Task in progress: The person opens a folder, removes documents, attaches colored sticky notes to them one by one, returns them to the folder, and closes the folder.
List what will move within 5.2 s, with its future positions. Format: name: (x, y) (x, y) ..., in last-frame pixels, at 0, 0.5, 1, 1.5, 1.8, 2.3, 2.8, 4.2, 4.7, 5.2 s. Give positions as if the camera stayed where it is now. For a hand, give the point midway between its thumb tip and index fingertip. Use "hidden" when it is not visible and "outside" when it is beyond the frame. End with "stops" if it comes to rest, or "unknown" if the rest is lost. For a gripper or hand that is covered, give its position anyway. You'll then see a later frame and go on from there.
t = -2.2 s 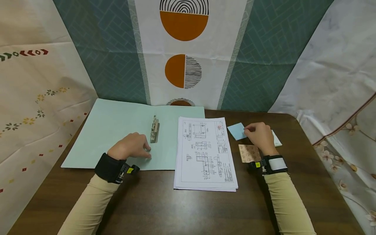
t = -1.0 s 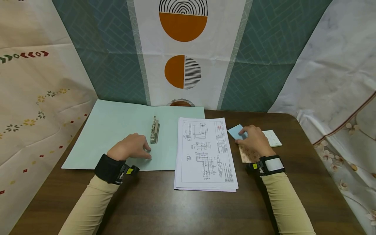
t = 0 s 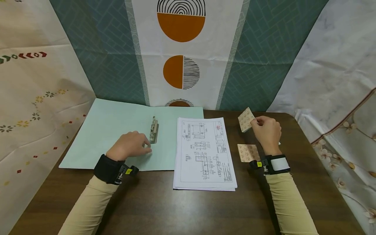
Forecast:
blue sticky note pad with patterned back: (247, 119) (246, 114) (237, 112) (223, 112) (221, 113) (216, 118) (213, 122) (199, 116) (203, 123) (206, 129)
left hand: (148, 150) (160, 128) (179, 117) (196, 118) (201, 119) (208, 124) (206, 124) (191, 115) (196, 123) (199, 125)
right hand: (254, 120) (255, 115) (247, 113) (233, 114) (231, 114) (224, 118) (221, 121) (222, 116) (218, 117) (213, 125)

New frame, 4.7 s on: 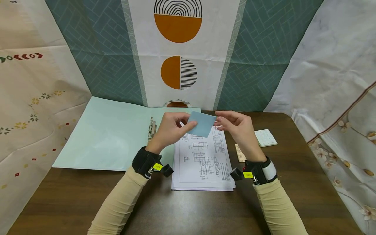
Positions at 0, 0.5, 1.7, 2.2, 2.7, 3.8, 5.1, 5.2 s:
blue sticky note pad with patterned back: (201, 124) (204, 129) (204, 119) (200, 137) (199, 144) (204, 126) (199, 138) (200, 143)
left hand: (194, 124) (197, 126) (192, 127) (189, 136) (191, 141) (195, 129) (193, 138) (195, 140)
right hand: (215, 117) (210, 125) (212, 121) (211, 121) (200, 139) (211, 124) (205, 132) (202, 137)

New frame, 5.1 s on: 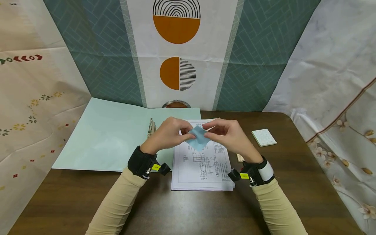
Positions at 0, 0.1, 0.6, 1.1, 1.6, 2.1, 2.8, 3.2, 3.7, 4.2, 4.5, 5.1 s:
blue sticky note pad with patterned back: (199, 138) (199, 142) (208, 122) (207, 123) (205, 124) (196, 117) (204, 129) (203, 129) (197, 120) (194, 118) (193, 117) (191, 116)
single blue sticky note: hidden hidden hidden hidden hidden hidden hidden (211, 127) (213, 123) (214, 122) stops
left hand: (193, 138) (194, 140) (188, 121) (195, 128) (193, 130) (188, 125) (199, 141) (198, 140) (191, 127) (186, 125) (184, 124) (181, 121)
right hand: (204, 132) (201, 137) (214, 122) (213, 122) (210, 125) (212, 118) (203, 129) (205, 128) (209, 123) (211, 121) (213, 121) (215, 120)

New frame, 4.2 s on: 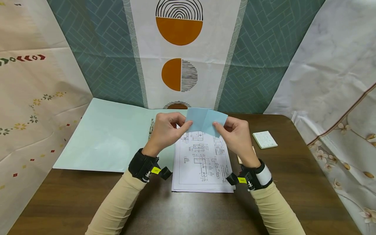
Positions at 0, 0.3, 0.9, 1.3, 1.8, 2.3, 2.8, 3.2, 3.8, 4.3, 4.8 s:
blue sticky note pad with patterned back: (196, 120) (195, 119) (193, 117) (168, 102) (176, 119) (149, 127) (157, 165) (154, 183) (152, 190) stops
single blue sticky note: (215, 123) (216, 122) (217, 122) (231, 114) stops
left hand: (187, 126) (185, 125) (183, 122) (160, 110) (165, 124) (138, 130) (156, 159) (157, 177) (153, 180) (160, 174) (174, 122)
right hand: (213, 123) (214, 123) (216, 122) (229, 115) stops

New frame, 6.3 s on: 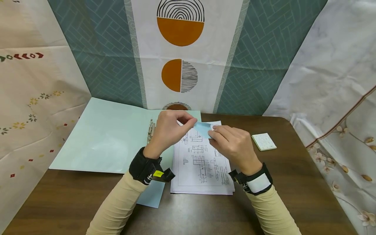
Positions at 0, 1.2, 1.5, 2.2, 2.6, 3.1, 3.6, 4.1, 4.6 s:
single blue sticky note: (203, 129) (205, 130) (204, 137) (197, 147) (192, 154) (188, 162) (187, 164) (186, 166) (185, 169)
left hand: (193, 121) (194, 128) (193, 137) (186, 148) (180, 155) (176, 161) stops
right hand: (206, 136) (215, 131) (213, 138) (204, 149) (199, 154) (195, 160) (195, 160) (191, 161) (185, 168)

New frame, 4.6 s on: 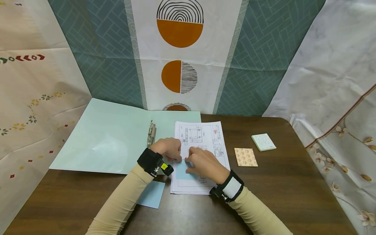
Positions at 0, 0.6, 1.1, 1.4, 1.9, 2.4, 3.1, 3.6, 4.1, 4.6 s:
single blue sticky note: (184, 170) (186, 169) (193, 174) (190, 170) stops
left hand: (176, 160) (178, 159) (183, 177) (180, 174) (178, 172) stops
right hand: (184, 168) (194, 169) (194, 170) (196, 170) (188, 169) (198, 167) (227, 140) (237, 143) (237, 150) (237, 154)

